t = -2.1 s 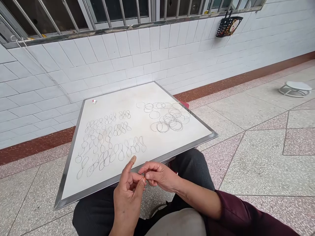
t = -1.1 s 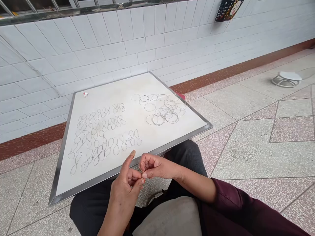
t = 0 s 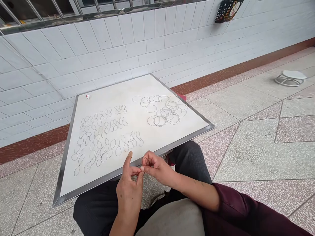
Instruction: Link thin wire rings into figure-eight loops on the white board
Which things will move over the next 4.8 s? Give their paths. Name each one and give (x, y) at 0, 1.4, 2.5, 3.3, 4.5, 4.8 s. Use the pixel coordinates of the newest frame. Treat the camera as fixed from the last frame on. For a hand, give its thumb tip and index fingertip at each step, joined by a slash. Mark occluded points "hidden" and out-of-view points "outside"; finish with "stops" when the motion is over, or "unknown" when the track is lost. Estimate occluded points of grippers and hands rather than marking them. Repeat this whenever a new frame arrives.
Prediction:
left hand: (141, 168)/(130, 153) (144, 171)/(129, 157) (144, 174)/(129, 159) (140, 171)/(131, 159) (119, 173)/(117, 166) (117, 174)/(116, 168)
right hand: (140, 169)/(145, 166) (140, 171)/(142, 168) (141, 175)/(140, 169) (140, 170)/(140, 167) (147, 134)/(149, 133) (145, 135)/(146, 133)

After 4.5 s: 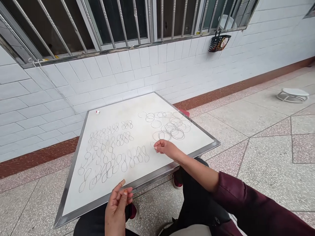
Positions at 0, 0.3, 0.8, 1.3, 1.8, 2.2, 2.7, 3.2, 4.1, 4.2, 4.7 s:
thin figure-eight wire loop: (146, 155) (146, 155) (146, 155) (146, 155) (145, 158) (145, 156) (150, 150) (150, 169) (150, 180) stops
left hand: (127, 189)/(124, 182) (125, 191)/(122, 185) (126, 188)/(124, 184) (130, 187)/(127, 184) (132, 187)/(130, 182) (132, 187)/(129, 183) (135, 181)/(132, 177) (143, 170)/(140, 167) (147, 183)/(142, 171) (147, 183)/(142, 172) (147, 183)/(140, 173)
right hand: (154, 150)/(155, 148) (152, 151)/(153, 148) (152, 148)/(151, 147) (149, 163)/(150, 163) (149, 165)/(149, 165) (150, 165)/(150, 165) (156, 159)/(155, 160) (152, 181)/(151, 183) (149, 184)/(147, 183) (150, 185)/(147, 184) (150, 187)/(148, 188)

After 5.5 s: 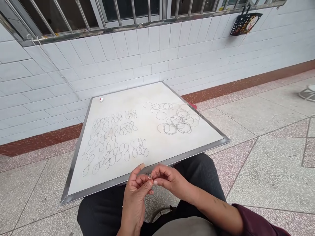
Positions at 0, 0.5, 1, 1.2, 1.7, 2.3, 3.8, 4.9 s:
thin figure-eight wire loop: (150, 178) (151, 183) (158, 195) (159, 194) (157, 188) (158, 190) (154, 186) (153, 183)
left hand: (153, 178)/(144, 165) (155, 181)/(146, 168) (161, 185)/(151, 168) (161, 185)/(153, 169) (159, 182)/(147, 167) (159, 183)/(153, 170) (157, 184)/(148, 168) (157, 182)/(151, 171)

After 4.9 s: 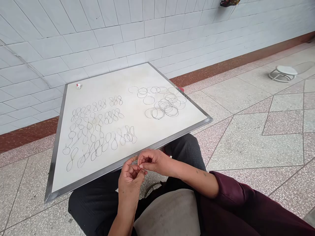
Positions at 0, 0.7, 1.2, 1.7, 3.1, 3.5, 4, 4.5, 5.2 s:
left hand: (145, 168)/(138, 158) (145, 169)/(136, 156) (145, 168)/(134, 156) (144, 166)/(132, 154) (143, 167)/(134, 154) (145, 166)/(133, 154) (144, 166)/(133, 154) (145, 167)/(135, 155) (145, 165)/(139, 158)
right hand: (139, 168)/(141, 167) (141, 166)/(139, 165) (140, 166)/(140, 166) (141, 163)/(140, 163) (142, 163)/(141, 163) (140, 164)/(141, 162) (141, 163)/(142, 162) (143, 167)/(142, 162) (141, 174)/(132, 159)

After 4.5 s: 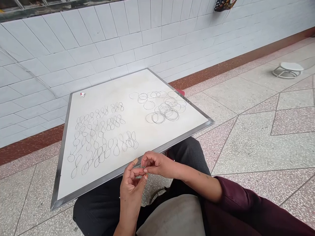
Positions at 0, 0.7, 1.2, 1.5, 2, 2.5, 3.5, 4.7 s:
thin figure-eight wire loop: (144, 170) (143, 172) (141, 174) (138, 175) (140, 177) (140, 178) (134, 171) (141, 176)
left hand: (146, 173)/(136, 160) (146, 171)/(141, 163) (143, 171)/(139, 163) (139, 170)/(131, 159) (138, 171)/(130, 159) (137, 170)/(129, 159) (131, 167)/(121, 160) (138, 171)/(128, 158)
right hand: (144, 173)/(143, 168) (143, 179)/(133, 165) (141, 181)/(134, 163) (143, 175)/(140, 165) (143, 178)/(141, 175) (144, 176)/(140, 175) (137, 179)/(139, 171) (138, 178)/(137, 171)

